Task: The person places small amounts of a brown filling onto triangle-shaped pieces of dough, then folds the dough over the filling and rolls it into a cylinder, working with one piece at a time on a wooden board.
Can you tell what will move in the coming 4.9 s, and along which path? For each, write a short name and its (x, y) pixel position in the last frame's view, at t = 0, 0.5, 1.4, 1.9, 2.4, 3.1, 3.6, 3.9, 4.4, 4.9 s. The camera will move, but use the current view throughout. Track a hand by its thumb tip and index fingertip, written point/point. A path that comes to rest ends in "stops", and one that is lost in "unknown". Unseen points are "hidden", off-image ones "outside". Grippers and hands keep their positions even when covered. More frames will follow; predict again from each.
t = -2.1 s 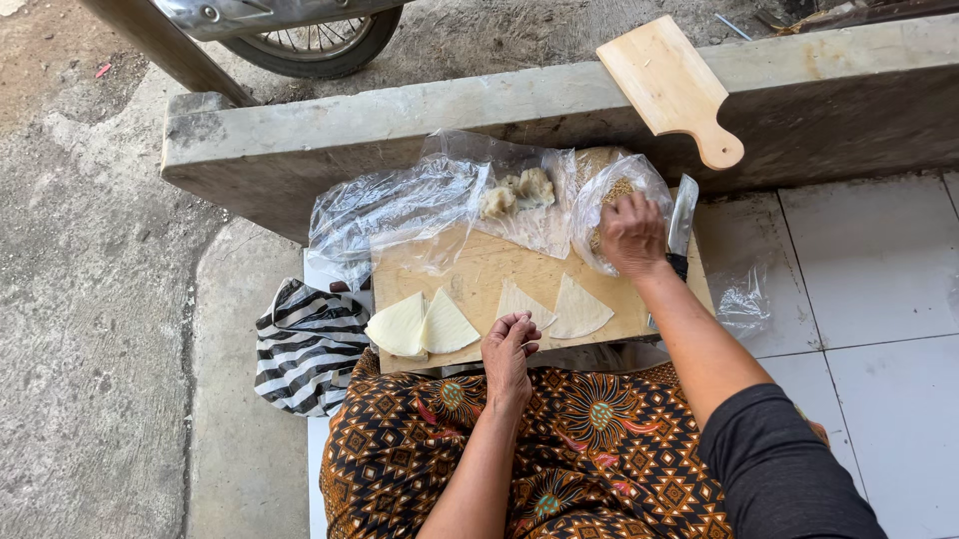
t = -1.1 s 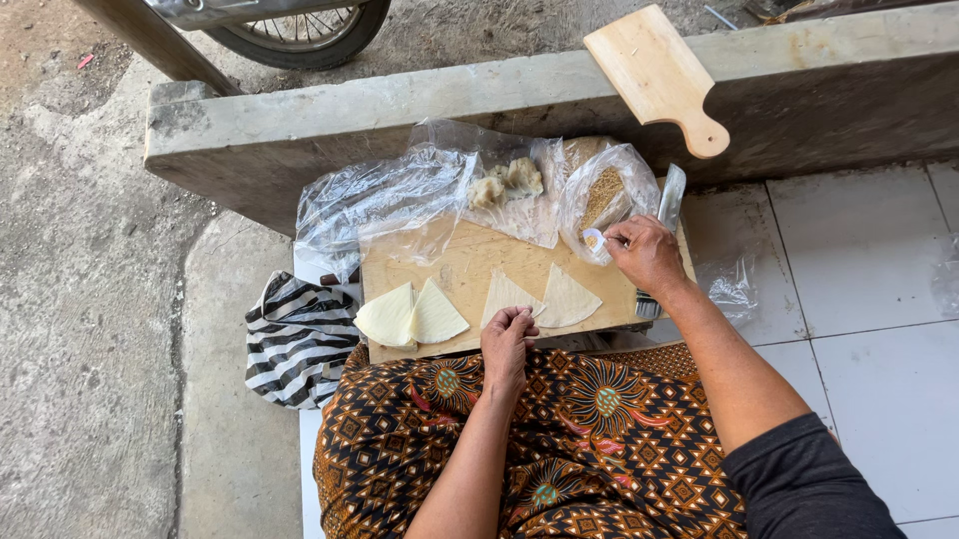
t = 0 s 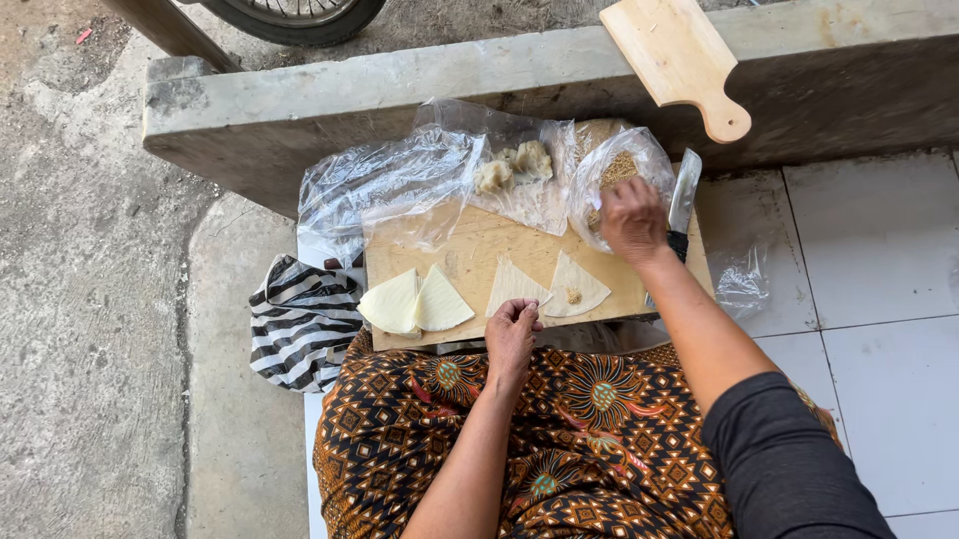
small white plastic spoon: (593, 244) (606, 210) (603, 211) (601, 211) (576, 273) (610, 224) stops
left hand: (533, 306)/(537, 305) (535, 305)/(540, 304) (547, 309)/(548, 312) (548, 310)/(547, 313) (548, 310)/(545, 310) (557, 302)/(547, 301) (566, 300)/(559, 299) (558, 287)/(547, 275) (558, 287)/(549, 268) (560, 289)/(563, 282)
right hand: (611, 189)/(610, 197) (618, 214)/(619, 206) (592, 211)/(595, 208) (611, 214)/(613, 206) (596, 279)/(593, 275) (635, 223)/(636, 225) (591, 288)/(597, 284) (590, 290)/(594, 275) (596, 293)/(584, 280) (606, 289)/(592, 277)

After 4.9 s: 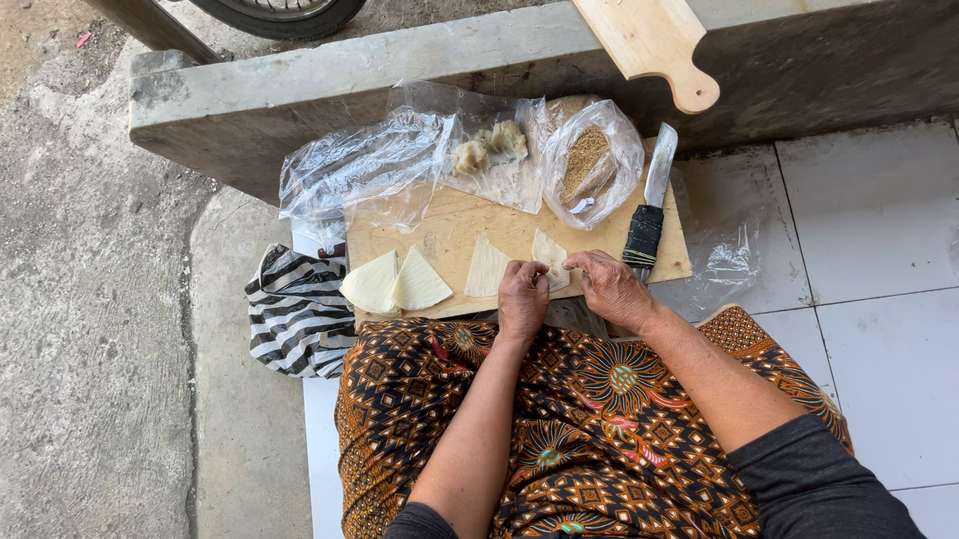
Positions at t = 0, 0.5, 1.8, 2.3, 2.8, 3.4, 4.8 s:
left hand: (541, 276)/(543, 270) (545, 275)/(547, 269) (541, 274)/(538, 270) (539, 272)/(538, 272) (533, 272)/(529, 269) (534, 290)/(530, 257) (480, 304)/(469, 295)
right hand: (586, 275)/(571, 263) (579, 279)/(563, 266) (555, 273)/(554, 264) (562, 268)/(554, 266) (558, 266)/(550, 256) (553, 274)/(551, 240) (569, 246)/(574, 254)

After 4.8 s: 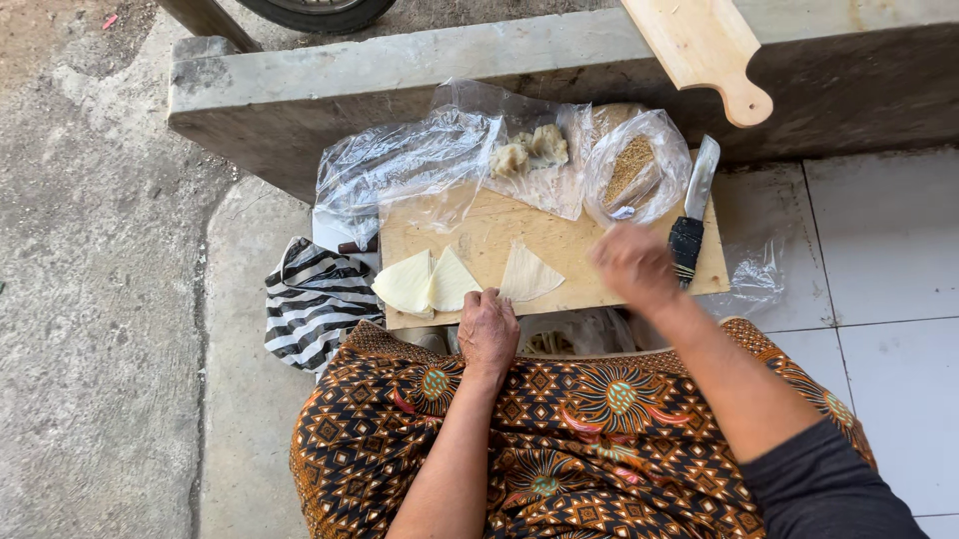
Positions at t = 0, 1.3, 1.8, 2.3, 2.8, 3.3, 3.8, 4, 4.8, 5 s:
small white plastic spoon: (622, 213) (616, 198) (615, 195) (573, 261) (587, 234) (603, 204) (628, 209) stops
left hand: (506, 299)/(495, 290) (505, 294)/(497, 290) (505, 294)/(496, 291) (509, 301)/(496, 293) (508, 298)/(496, 292) (511, 300)/(500, 299) (517, 290)/(511, 286) (513, 284)/(508, 274) stops
right hand: (598, 245)/(603, 253) (609, 202)/(607, 194) (627, 200)/(629, 193) (586, 262)/(585, 255) (545, 300)/(532, 287) (630, 215)/(622, 205) (660, 211)/(652, 200) (612, 237)/(614, 227) (547, 288)/(540, 279) (551, 295)/(540, 285)

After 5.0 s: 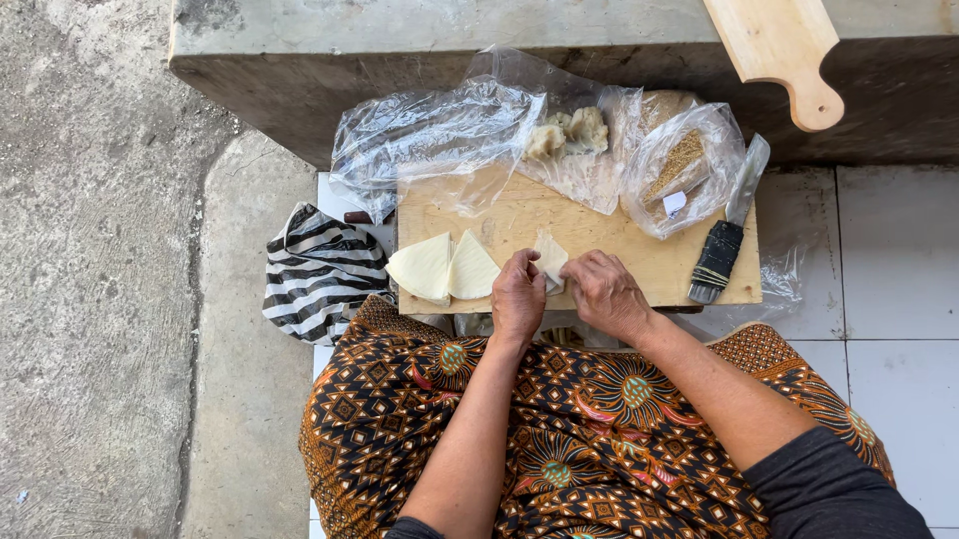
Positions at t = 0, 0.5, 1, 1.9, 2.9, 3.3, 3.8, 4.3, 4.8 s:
thin triangular dough wrapper: (550, 260) (549, 257) (548, 255) (547, 252) (550, 247) (542, 245) (538, 236) (545, 279) hidden
left hand: (538, 274)/(533, 256) (541, 277)/(545, 273) (543, 271)/(538, 261) (539, 272)/(540, 269) (546, 282)/(534, 246) (541, 278)/(537, 244) (528, 268)/(525, 241) (544, 274)/(546, 272) (562, 420)/(555, 415)
right hand: (577, 284)/(567, 272) (567, 282)/(566, 274) (565, 269)/(564, 263) (563, 269)/(560, 262) (555, 279)/(561, 240) (552, 265)/(551, 231) (547, 242)/(550, 222) (557, 286)/(555, 288) (557, 302)/(558, 290)

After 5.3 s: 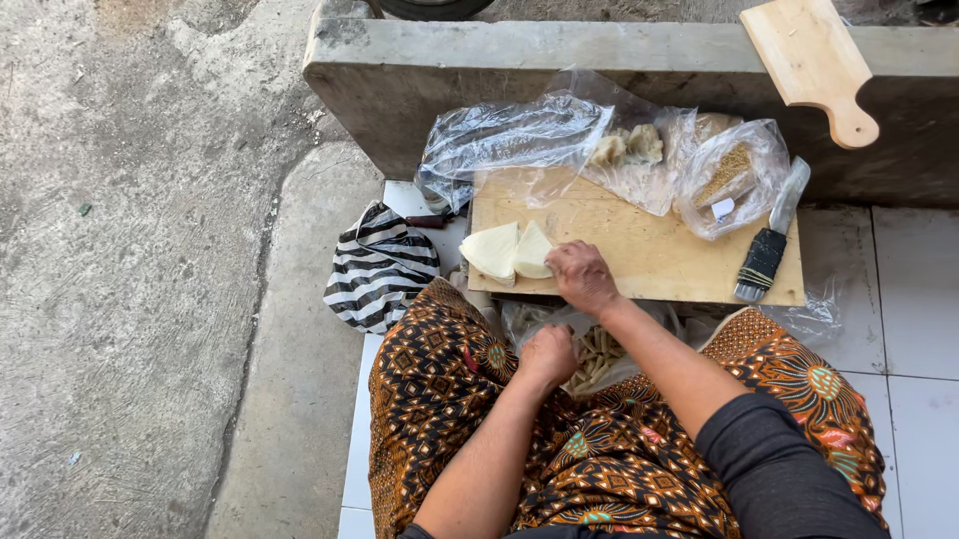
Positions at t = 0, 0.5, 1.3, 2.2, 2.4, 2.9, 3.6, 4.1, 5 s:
thin triangular dough wrapper: (535, 249) (584, 208) (583, 261) (590, 269) (587, 267) (590, 261) (598, 265) stops
left hand: (572, 340)/(567, 334) (552, 282)/(553, 282) (577, 289)/(579, 304) (561, 275)/(577, 291) (565, 267)/(572, 271) (565, 266)/(564, 254) (611, 300)/(601, 274) (594, 294)/(590, 278) (591, 300)/(588, 274)
right hand: (549, 262)/(549, 258) (600, 209)/(602, 209) (602, 285)/(598, 277) (598, 267)/(592, 264) (609, 264)/(596, 260) (609, 255)/(610, 248) (631, 202)/(597, 176) (632, 241)/(608, 246) (613, 263)/(584, 233)

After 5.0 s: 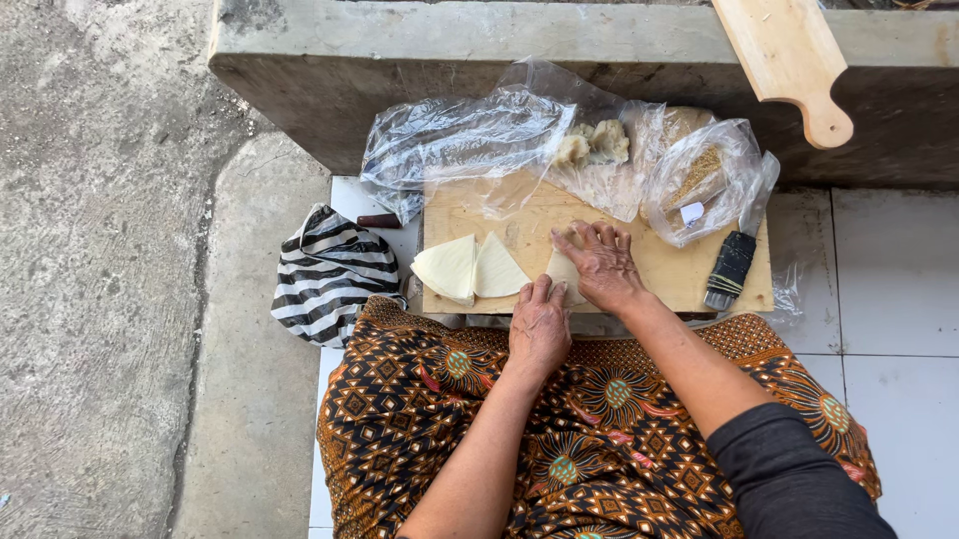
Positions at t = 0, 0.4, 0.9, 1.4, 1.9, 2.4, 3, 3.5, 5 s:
right hand: (584, 267)/(553, 237) (602, 298)/(574, 267) (702, 215)/(711, 200) (689, 217)/(697, 206) (669, 202)/(667, 203) (693, 187)/(692, 186) (680, 189)/(681, 184) (685, 187)/(686, 187) (656, 198)/(659, 209)

